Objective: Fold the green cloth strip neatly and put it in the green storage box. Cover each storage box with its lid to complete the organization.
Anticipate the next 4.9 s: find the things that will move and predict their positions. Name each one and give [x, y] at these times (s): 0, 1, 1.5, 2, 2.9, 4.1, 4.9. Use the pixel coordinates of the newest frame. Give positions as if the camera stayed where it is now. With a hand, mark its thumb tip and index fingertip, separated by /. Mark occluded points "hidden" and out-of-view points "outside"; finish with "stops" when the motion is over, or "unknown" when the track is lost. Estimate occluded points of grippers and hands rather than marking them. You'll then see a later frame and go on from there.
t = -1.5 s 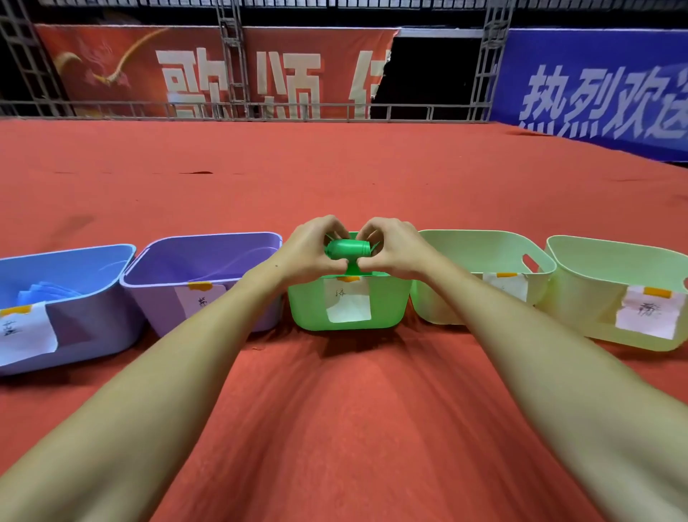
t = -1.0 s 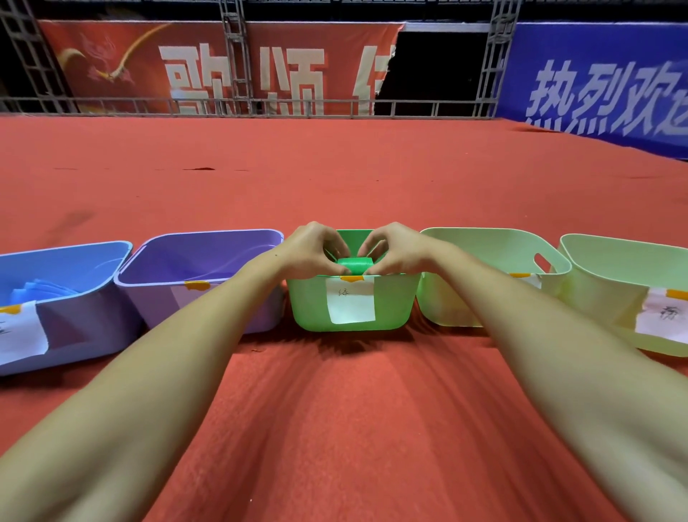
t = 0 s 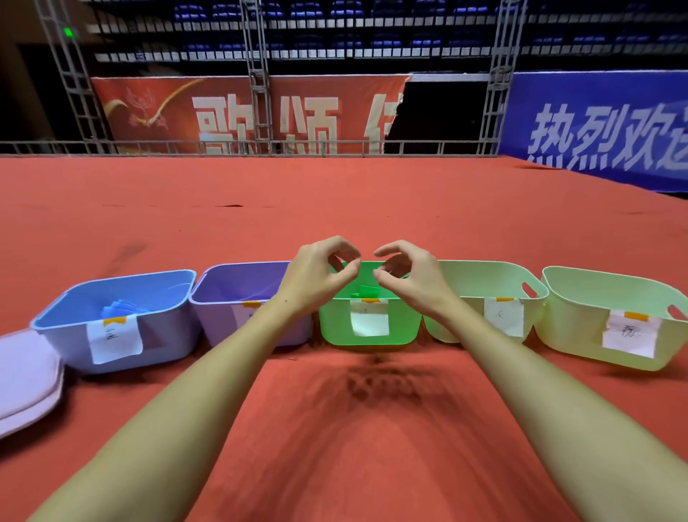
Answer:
lilac plastic lid: [21, 369] [21, 369] [8, 369] outside [127, 274] [131, 293] [136, 289]
left hand: [356, 262]/[358, 262] [55, 429]/[54, 429] outside outside [18, 275]/[27, 265] [74, 290]/[72, 295] [102, 283]/[111, 280]
right hand: [377, 274]/[377, 259] [87, 419]/[86, 407] [56, 424]/[57, 415] [57, 416]/[61, 405] [172, 279]/[184, 256] [162, 287]/[184, 282] [182, 294]/[190, 288]

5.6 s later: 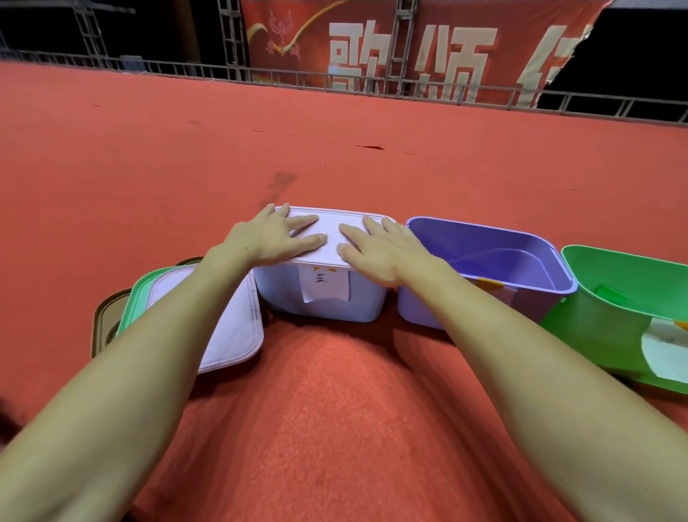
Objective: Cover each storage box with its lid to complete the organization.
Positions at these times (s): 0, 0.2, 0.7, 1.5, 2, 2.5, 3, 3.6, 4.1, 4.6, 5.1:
lilac plastic lid: [226, 325] [226, 325] [226, 325] [190, 314] [202, 328] [382, 312] [484, 267] [482, 241] [488, 250] [488, 250] [493, 254]
left hand: [324, 236]/[315, 217] [320, 236]/[313, 222] [288, 231]/[287, 247] [242, 358]/[235, 334] [247, 364]/[232, 362] [372, 235]/[349, 256] [394, 210]/[387, 180] [410, 223]/[394, 227] [432, 234]/[416, 238] [466, 244]/[459, 236] [470, 252]/[467, 234]
right hand: [341, 246]/[343, 224] [342, 246]/[343, 224] [345, 244]/[356, 232] [254, 360]/[260, 344] [290, 321]/[284, 324] [417, 325]/[452, 290] [550, 314]/[553, 274] [536, 261]/[535, 263] [541, 262]/[538, 269] [538, 265]/[532, 261] [539, 269]/[538, 273]

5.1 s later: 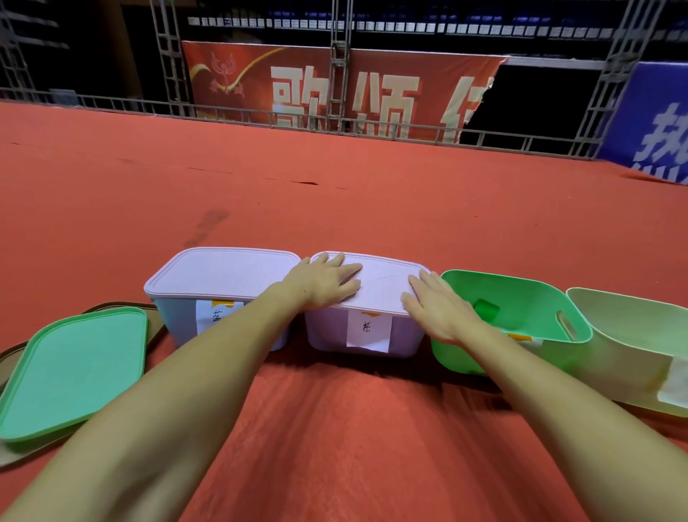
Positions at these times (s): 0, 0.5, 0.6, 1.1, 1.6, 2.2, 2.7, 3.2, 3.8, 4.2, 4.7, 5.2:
green plastic lid: [73, 371] [73, 371] [73, 371] [73, 371] [73, 371] [73, 371] [73, 371] [73, 371] [73, 371] [73, 371] [82, 367] [110, 399]
left hand: [355, 281]/[357, 264] [357, 278]/[355, 261] [357, 278]/[355, 259] [354, 282]/[349, 261] [346, 277]/[343, 272] [350, 281]/[343, 276] [355, 285]/[350, 261] [360, 282]/[348, 273] [321, 283]/[319, 278] [169, 378]/[172, 376] [117, 434]/[123, 410] [147, 402]/[147, 398]
right hand: [405, 292]/[413, 294] [408, 281]/[421, 292] [409, 281]/[419, 291] [426, 291]/[413, 274] [433, 288]/[410, 268] [411, 283]/[415, 287] [376, 284]/[387, 269] [372, 282]/[388, 263] [347, 286]/[350, 277] [224, 362]/[223, 355] [153, 421]/[153, 409] [188, 404]/[199, 382]

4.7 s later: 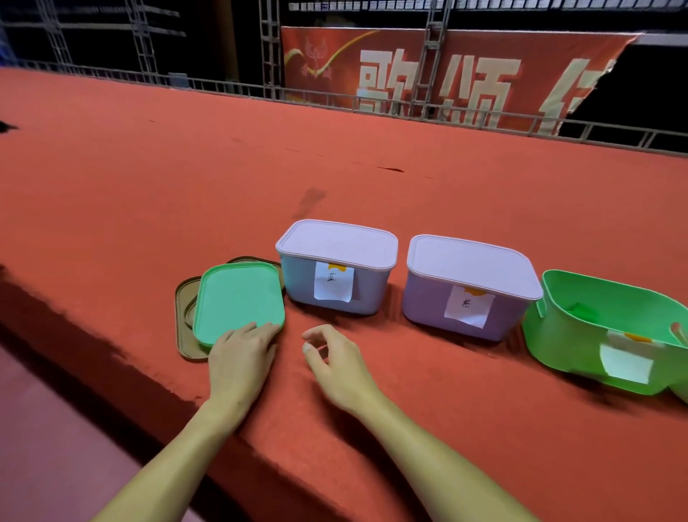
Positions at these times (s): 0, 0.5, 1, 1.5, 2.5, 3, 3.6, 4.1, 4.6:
green plastic lid: [240, 302] [281, 324] [447, 325] [614, 299] [617, 308] [620, 310] [623, 309] [637, 306] [637, 306]
left hand: [270, 354]/[275, 338] [320, 328]/[319, 326] [444, 278]/[439, 251] [565, 269]/[541, 237] [583, 291]/[570, 289] [589, 294]/[589, 285] [599, 297]/[574, 304] [603, 304]/[593, 307] [406, 334]/[410, 328]
right hand: [307, 347]/[304, 339] [335, 339]/[337, 326] [490, 352]/[520, 316] outside [686, 321]/[677, 324] [683, 320]/[675, 306] [676, 323]/[679, 319] [632, 325]/[625, 311] [436, 336]/[428, 328]

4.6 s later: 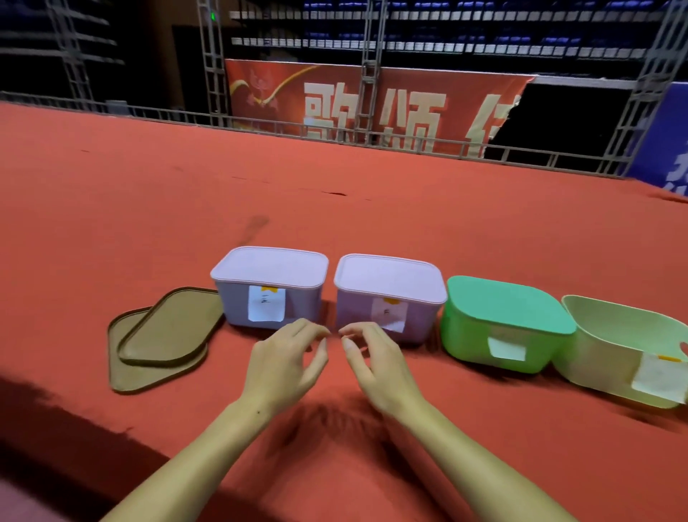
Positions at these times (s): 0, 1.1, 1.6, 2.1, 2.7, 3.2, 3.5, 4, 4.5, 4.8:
brown plastic lid: [175, 325] [218, 359] [326, 335] [466, 323] [606, 328] [612, 313] [601, 320] [594, 323] stops
left hand: [321, 343]/[326, 337] [230, 374]/[226, 371] [298, 302]/[291, 292] [443, 302]/[437, 295] [600, 297]/[582, 272] [609, 297]/[592, 297] [597, 309]/[569, 311] [589, 310]/[562, 314] [592, 310]/[569, 315] [585, 318]/[573, 308]
right hand: [347, 342]/[342, 336] [243, 364]/[237, 326] [350, 340]/[371, 330] [543, 332]/[555, 311] outside outside [686, 331]/outside [670, 326]/[673, 331] [659, 321]/[664, 326] [657, 322]/[657, 325]

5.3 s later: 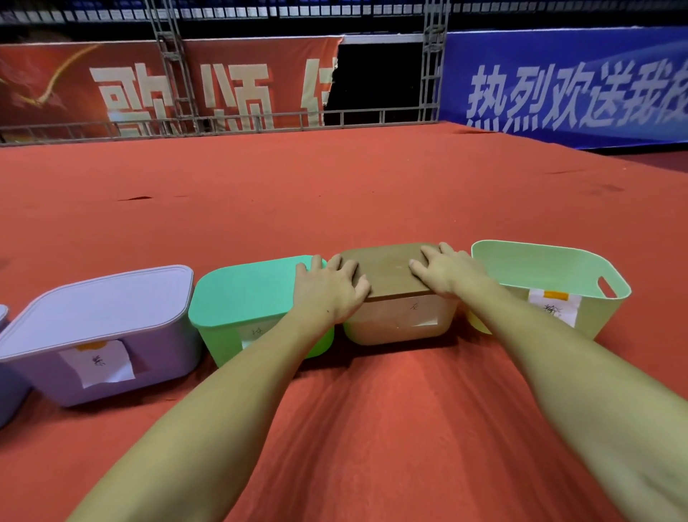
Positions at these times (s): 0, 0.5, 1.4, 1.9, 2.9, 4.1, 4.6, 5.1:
brown plastic lid: [389, 270] [375, 269] [379, 277] stops
brown plastic lid: outside outside outside outside outside [486, 270] [563, 245] [560, 265]
left hand: [362, 276]/[349, 273] [346, 270]/[336, 259] outside outside outside [407, 265]/[388, 245] [489, 247]/[476, 250] [500, 252]/[480, 256]
right hand: [411, 258]/[423, 251] [388, 264]/[396, 252] outside outside outside [532, 273]/[546, 237] [591, 258]/[604, 232] [584, 269]/[594, 260]

